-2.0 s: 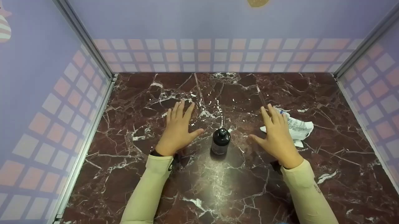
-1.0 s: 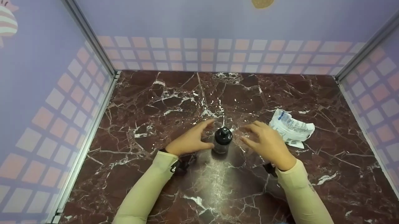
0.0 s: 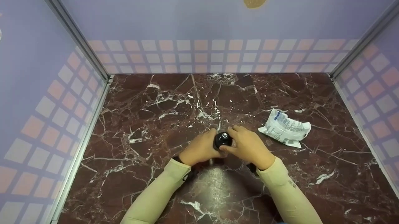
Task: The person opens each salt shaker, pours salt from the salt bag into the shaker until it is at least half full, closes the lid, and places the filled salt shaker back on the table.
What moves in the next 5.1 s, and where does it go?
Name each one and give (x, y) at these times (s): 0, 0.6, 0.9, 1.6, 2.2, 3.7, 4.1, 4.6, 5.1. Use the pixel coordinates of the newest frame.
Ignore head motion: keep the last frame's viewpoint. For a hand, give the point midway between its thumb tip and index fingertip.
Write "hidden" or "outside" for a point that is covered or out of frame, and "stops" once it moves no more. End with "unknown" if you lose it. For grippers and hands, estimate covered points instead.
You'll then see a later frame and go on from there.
right hand: (222, 139) (222, 138) (222, 138) (221, 135) (222, 132) (222, 129) (222, 130) (223, 131) (220, 135)

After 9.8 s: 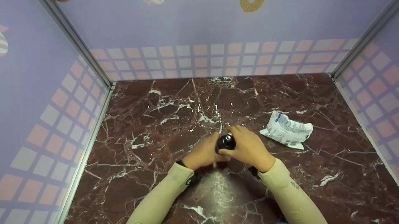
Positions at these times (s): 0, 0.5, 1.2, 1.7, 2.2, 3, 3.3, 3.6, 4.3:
black shaker lid: (227, 142) (226, 142) (225, 142) (226, 142) (226, 143) (251, 119) (253, 114) (249, 119) (249, 119)
right hand: (222, 137) (222, 139) (221, 137) (223, 141) (222, 141) (247, 118) (250, 111) (248, 117) (248, 115)

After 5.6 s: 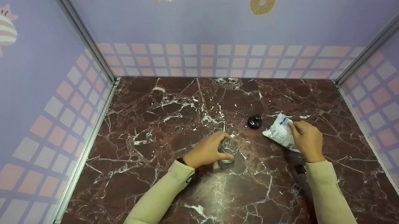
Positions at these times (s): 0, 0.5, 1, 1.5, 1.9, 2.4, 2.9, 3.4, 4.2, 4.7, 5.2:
white printed salt bag: (284, 132) (275, 123) (259, 128) (255, 137) (251, 140) (245, 154) (240, 150) (244, 148) (257, 142) (262, 138) (265, 130)
left hand: (229, 146) (230, 140) (229, 140) (229, 137) (240, 134) (245, 143) (240, 143) (237, 138) (249, 139) (245, 138) (243, 134)
right hand: (287, 122) (285, 115) (267, 120) (260, 130) (255, 135) (245, 145) (255, 138) (257, 155) (277, 139) (283, 136) (286, 126)

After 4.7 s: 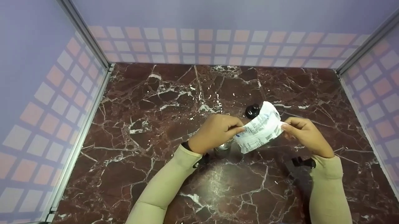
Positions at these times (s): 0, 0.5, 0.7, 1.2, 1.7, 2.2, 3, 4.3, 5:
white printed salt bag: (259, 129) (263, 122) (263, 120) (263, 116) (263, 115) (261, 115) stops
left hand: (242, 128) (241, 125) (238, 124) (238, 123) (237, 124) (235, 126) (233, 125) stops
right hand: (281, 127) (285, 116) (285, 116) (285, 109) stops

